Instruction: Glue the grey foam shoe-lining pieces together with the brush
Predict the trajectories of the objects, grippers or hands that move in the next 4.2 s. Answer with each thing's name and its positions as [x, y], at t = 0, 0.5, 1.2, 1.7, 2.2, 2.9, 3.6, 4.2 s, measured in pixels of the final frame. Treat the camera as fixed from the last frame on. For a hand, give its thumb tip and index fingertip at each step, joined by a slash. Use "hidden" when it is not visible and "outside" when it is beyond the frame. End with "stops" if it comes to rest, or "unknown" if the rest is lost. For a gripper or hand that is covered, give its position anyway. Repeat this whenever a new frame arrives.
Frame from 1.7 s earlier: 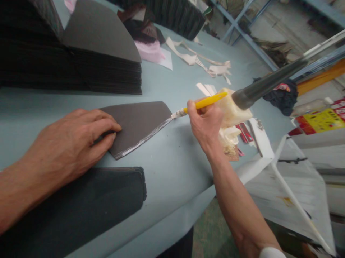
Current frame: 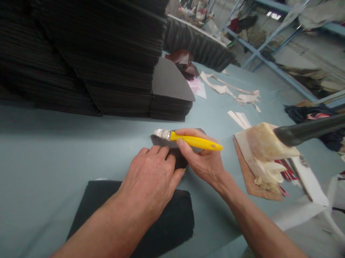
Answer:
yellow-handled glue brush: [188, 140] [184, 143] [182, 144] [187, 143] [184, 145] [194, 143] [198, 142] [209, 141]
right hand: [179, 141]/[174, 137] [173, 145]/[166, 142] [175, 145]/[168, 142] [176, 145]/[169, 142] [176, 146]/[169, 143] [189, 142]/[182, 140] [194, 142]/[186, 140] [206, 142]/[200, 139]

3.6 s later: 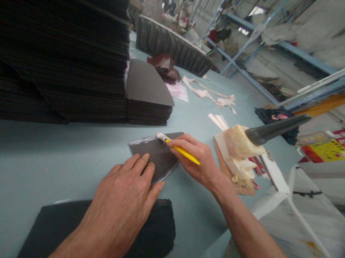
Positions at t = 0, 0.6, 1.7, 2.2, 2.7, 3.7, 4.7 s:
yellow-handled glue brush: [178, 148] [189, 146] [193, 144] [198, 142] [199, 141] [170, 150] [221, 159]
left hand: [154, 179]/[154, 173] [151, 179]/[153, 168] [151, 180]/[151, 176] [153, 181]/[151, 173] [155, 181]/[154, 166] [155, 181]/[151, 166] [149, 176]/[150, 169]
right hand: [174, 149]/[167, 147] [186, 147]/[180, 145] [188, 144]/[184, 142] [192, 142]/[188, 140] [195, 141]/[191, 138] [165, 150]/[158, 148] [211, 157]/[207, 152]

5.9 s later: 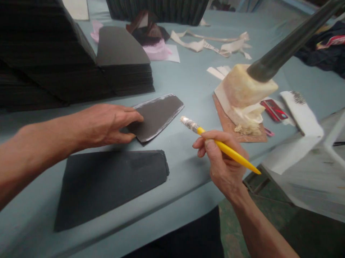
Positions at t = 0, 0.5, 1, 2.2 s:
yellow-handled glue brush: [218, 144] [214, 144] [214, 144] [239, 158]
grey foam lining piece: hidden hidden [152, 111] [146, 101]
right hand: [205, 142]/[200, 138] [201, 141]/[197, 137] [201, 141]/[197, 137] [230, 152]/[222, 150]

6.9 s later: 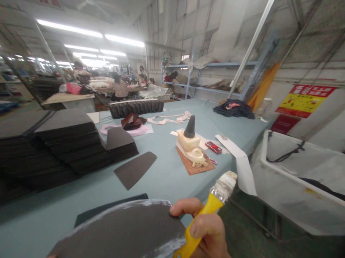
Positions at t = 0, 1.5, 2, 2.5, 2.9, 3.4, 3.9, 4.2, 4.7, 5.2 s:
yellow-handled glue brush: [206, 216] [177, 219] [187, 217] [190, 213] [180, 216] [173, 249] [148, 199] [146, 193] [149, 196] [152, 195]
grey foam lining piece: [123, 232] outside [105, 255] outside outside outside [101, 217] [107, 218] [112, 219] [114, 219]
right hand: [173, 237]/[192, 235] [148, 243]/[155, 249] [157, 235]/[164, 242] [158, 240]/[180, 254] [150, 246]/outside outside [135, 210]/[144, 211] [136, 200]/[143, 198] [140, 202]/[148, 202] [143, 207]/[152, 200]

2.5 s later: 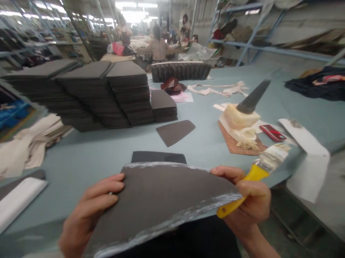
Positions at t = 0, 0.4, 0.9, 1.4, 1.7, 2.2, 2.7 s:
yellow-handled glue brush: [253, 181] [236, 179] [219, 200] [194, 155] [190, 150] [190, 154] [193, 154]
grey foam lining piece: [162, 201] [155, 205] [148, 216] [151, 156] [154, 158] [157, 160] [158, 161]
left hand: [112, 218]/[113, 203] [105, 221]/[110, 206] [109, 228]/[107, 232] unknown
right hand: [210, 188]/[229, 206] [201, 189]/[222, 208] [194, 202]/[209, 218] [178, 160]/[189, 163] [178, 153]/[185, 154] [180, 156]/[188, 158] [182, 161]/[192, 158]

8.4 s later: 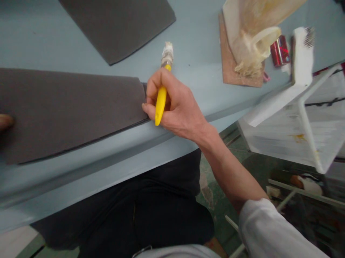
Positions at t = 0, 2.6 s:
yellow-handled glue brush: [163, 85] [146, 89]
grey foam lining piece: [70, 111] [65, 116]
right hand: [144, 111]/[152, 101] [136, 108]/[126, 114]

